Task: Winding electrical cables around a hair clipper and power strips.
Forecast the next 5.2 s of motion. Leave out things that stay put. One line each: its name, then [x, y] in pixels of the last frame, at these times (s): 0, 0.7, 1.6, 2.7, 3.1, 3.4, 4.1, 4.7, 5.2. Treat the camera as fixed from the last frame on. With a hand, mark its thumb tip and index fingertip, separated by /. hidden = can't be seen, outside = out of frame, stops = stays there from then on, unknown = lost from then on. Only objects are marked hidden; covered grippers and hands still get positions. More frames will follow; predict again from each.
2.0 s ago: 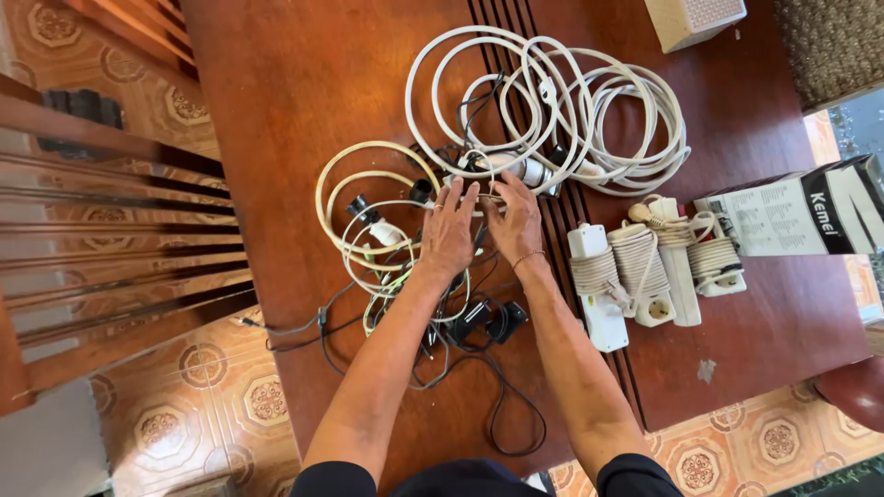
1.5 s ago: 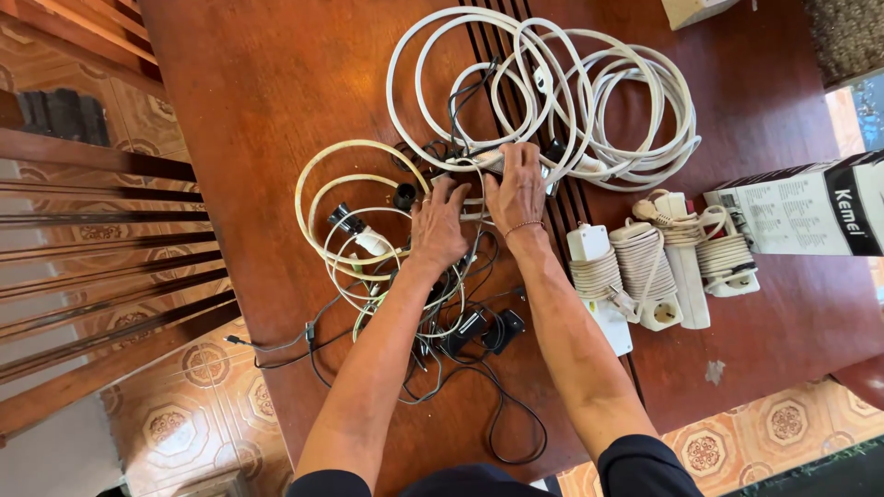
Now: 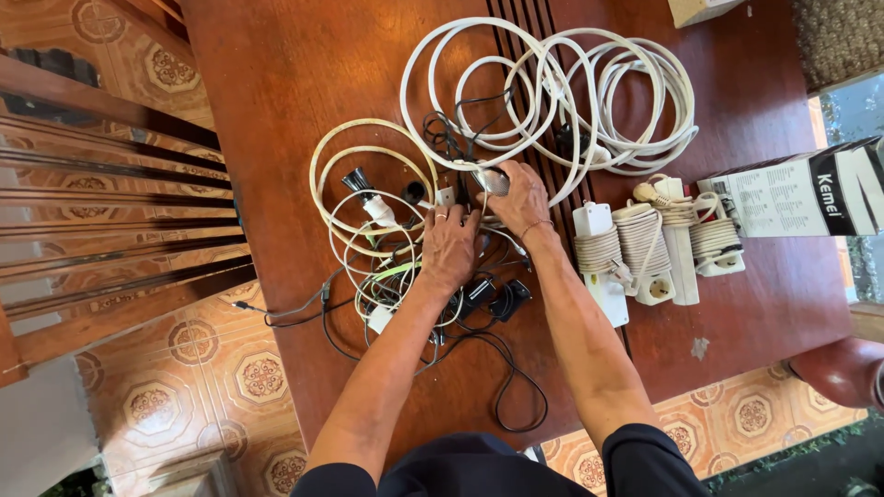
silver and white hair clipper: [497, 184] [494, 189] [469, 238] [472, 294] [453, 319] [437, 337] [387, 321] [421, 345] [427, 336]
black clipper power cord: [450, 135] [450, 135] [450, 135] [499, 208] [462, 211] [455, 206] [457, 210] [439, 217] [483, 231]
left hand: [483, 240]/[476, 211] [478, 255]/[490, 216] [460, 248]/[447, 231] [458, 302]/[458, 275] [452, 258]/[466, 245] [453, 285]/[456, 261] [410, 290]/[405, 260] [448, 312]/[437, 253] [449, 298]/[449, 266]
right hand: [482, 198]/[498, 167] [493, 215]/[516, 196] [474, 243]/[470, 243] [491, 236]/[479, 242] [462, 255]/[467, 242] [456, 249]/[457, 244] [530, 209]/[533, 223] [454, 251]/[465, 211] [534, 213]/[523, 216]

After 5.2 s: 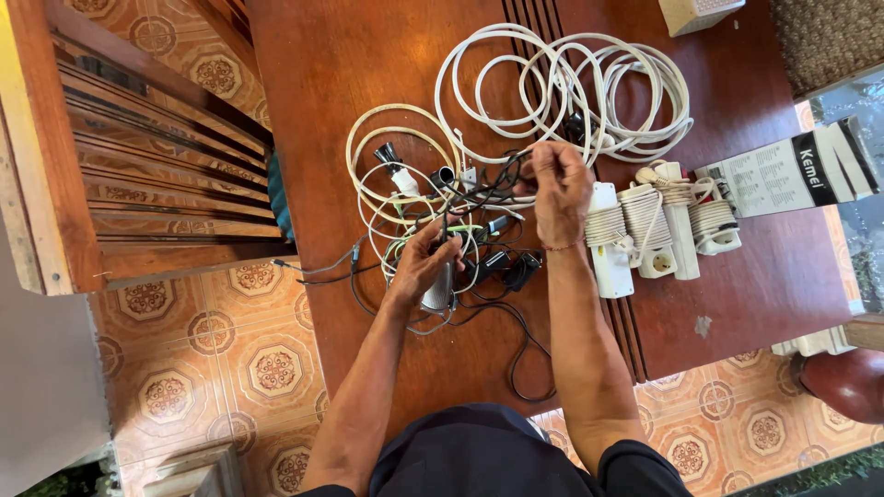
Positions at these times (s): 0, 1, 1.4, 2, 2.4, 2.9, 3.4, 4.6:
black clipper power cord: [490, 186] [475, 187] [452, 204] [463, 211] [508, 187] [504, 190] [499, 187] [462, 165]
left hand: [460, 239]/[460, 216] [437, 210]/[445, 197] [445, 215]/[446, 208] [438, 216]/[445, 211] [475, 215]/[476, 206] [460, 212]/[470, 197] [405, 177]/[412, 166] [374, 174]/[394, 186]
right hand: [537, 146]/[527, 155] [570, 124]/[571, 119] [447, 221]/[449, 202] [501, 215]/[501, 235] [609, 135]/[592, 164] [560, 139]/[561, 157] [595, 135]/[602, 159] [545, 157]/[548, 159]

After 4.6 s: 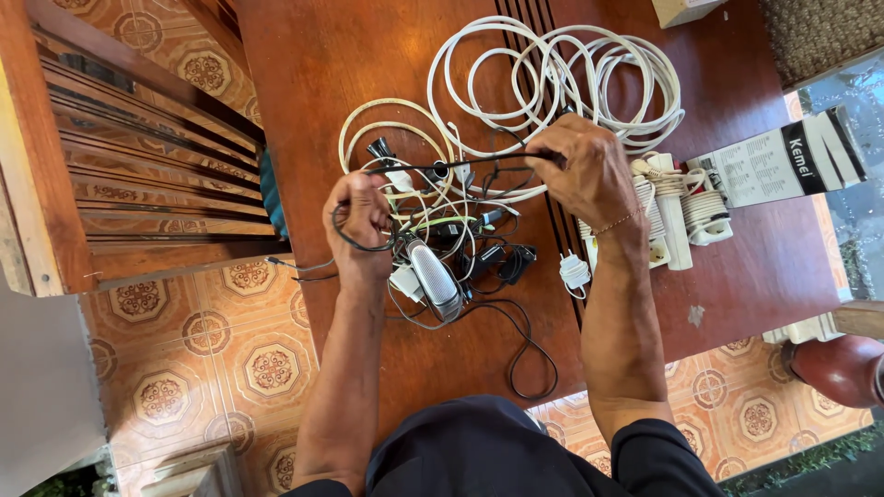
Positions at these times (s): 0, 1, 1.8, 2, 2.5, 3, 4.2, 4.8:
black clipper power cord: [449, 164] [436, 185] [438, 215] [418, 211] [385, 203] [315, 214] [348, 172] [470, 167]
left hand: [359, 175]/[380, 187] [373, 184]/[381, 191] [450, 201]/[451, 190] [423, 189]/[427, 182] [392, 189]/[387, 171] [283, 191]/[292, 190] [336, 161]/[329, 141] [464, 185]/[471, 148]
right hand: [530, 155]/[534, 157] [503, 178]/[507, 181] [456, 196]/[464, 197] [448, 211]/[443, 210] [473, 176]/[467, 159] [522, 157]/[528, 159] [506, 189]/[516, 196] [468, 175]/[471, 178]

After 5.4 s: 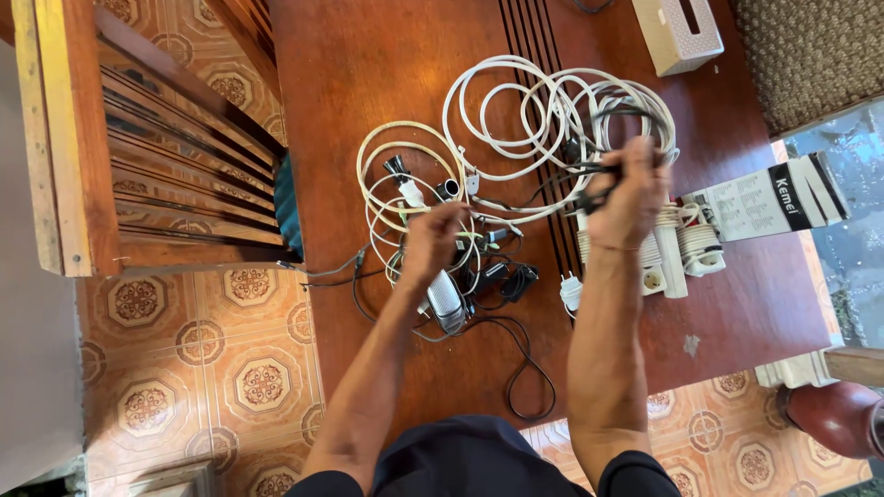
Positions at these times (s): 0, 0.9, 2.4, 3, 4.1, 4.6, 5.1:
silver and white hair clipper: [445, 295] [433, 292] [401, 256] [409, 249] [417, 254] [421, 235] [410, 248]
black clipper power cord: [608, 159] [449, 208] [447, 237] [457, 216] [436, 198] [447, 207] [431, 204]
left hand: [462, 215]/[471, 209] [421, 264]/[398, 252] [432, 236]/[407, 207] [420, 218]/[407, 199] [447, 230]/[434, 204] [450, 235]/[429, 207] [441, 226]/[430, 211]
right hand: [649, 135]/[634, 149] [438, 223]/[449, 204] [436, 270]/[448, 221] [464, 253]/[465, 217] [452, 231]/[446, 210] [444, 268]/[430, 254] [452, 253]/[440, 237]

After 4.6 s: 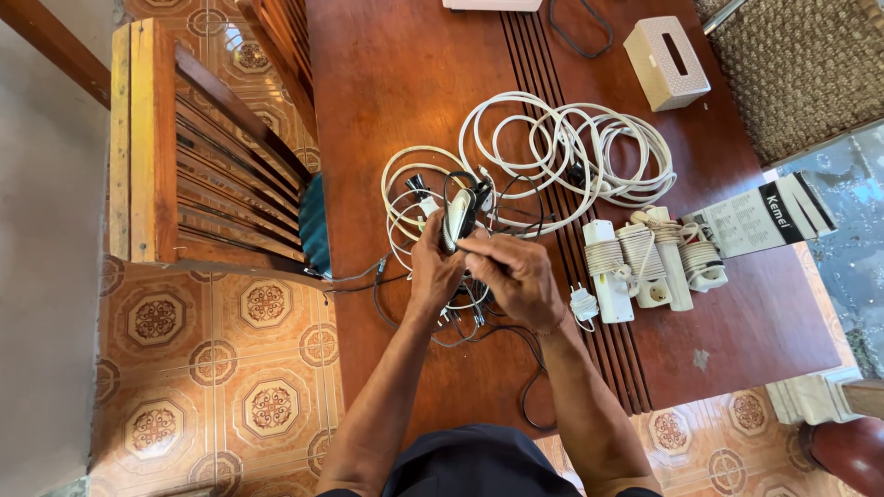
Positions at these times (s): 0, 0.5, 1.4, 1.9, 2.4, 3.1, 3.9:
silver and white hair clipper: [457, 224] [448, 235] [452, 249] [445, 250] [451, 260] [469, 287] [445, 258]
black clipper power cord: [477, 207] [461, 206] [464, 228] [458, 234] [465, 229] [509, 265] [471, 225]
left hand: [477, 235]/[456, 213] [469, 226]/[457, 217] [436, 214]/[460, 225] [431, 212]/[450, 224] [441, 213]/[465, 228] [480, 265]/[485, 280] [470, 247]/[461, 245]
right hand: [475, 257]/[462, 245] [481, 247]/[470, 233] [464, 286]/[460, 278] [473, 261]/[470, 253] [492, 246]/[493, 244] [494, 236]/[493, 239] [475, 237]/[476, 233]

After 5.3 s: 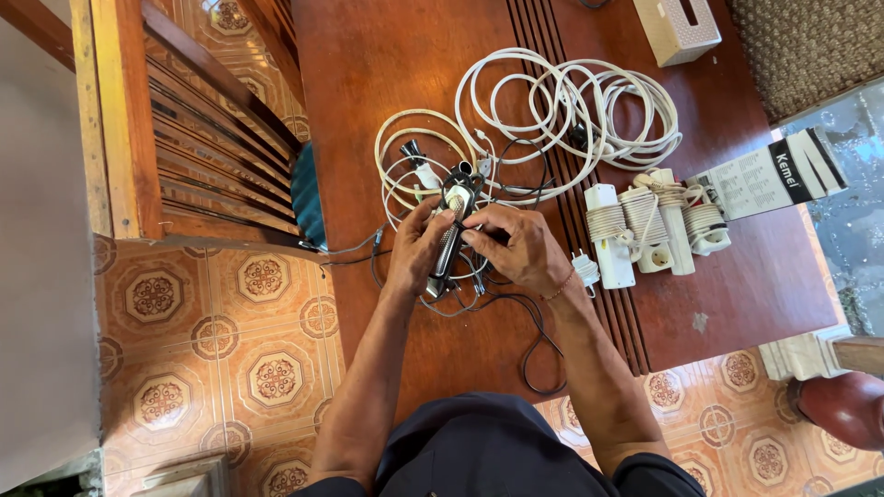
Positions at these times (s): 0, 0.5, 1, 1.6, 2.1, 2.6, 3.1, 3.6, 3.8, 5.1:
silver and white hair clipper: [449, 237] [450, 238] [448, 236] [446, 238] [448, 239] [455, 250] [456, 252] [463, 263] [462, 267] [440, 239]
black clipper power cord: [467, 200] [466, 205] [464, 208] [460, 213] [465, 219] [477, 225] [482, 227] [502, 235] [506, 236] [458, 210]
left hand: [449, 213]/[453, 200] [454, 215]/[455, 203] [455, 222]/[454, 204] [442, 219]/[448, 202] [441, 223]/[450, 203] [449, 221]/[463, 212] [455, 224]/[466, 203] [461, 238]/[462, 227] [469, 249]/[470, 237] [449, 216]/[439, 208]
right hand: [465, 237]/[467, 226] [471, 225]/[472, 226] [474, 228]/[464, 204] [472, 236]/[461, 223] [486, 246]/[484, 248] [486, 241]/[489, 240] [496, 243]/[492, 246] [496, 211]/[496, 221] [489, 203]/[491, 211] [458, 221]/[449, 216]

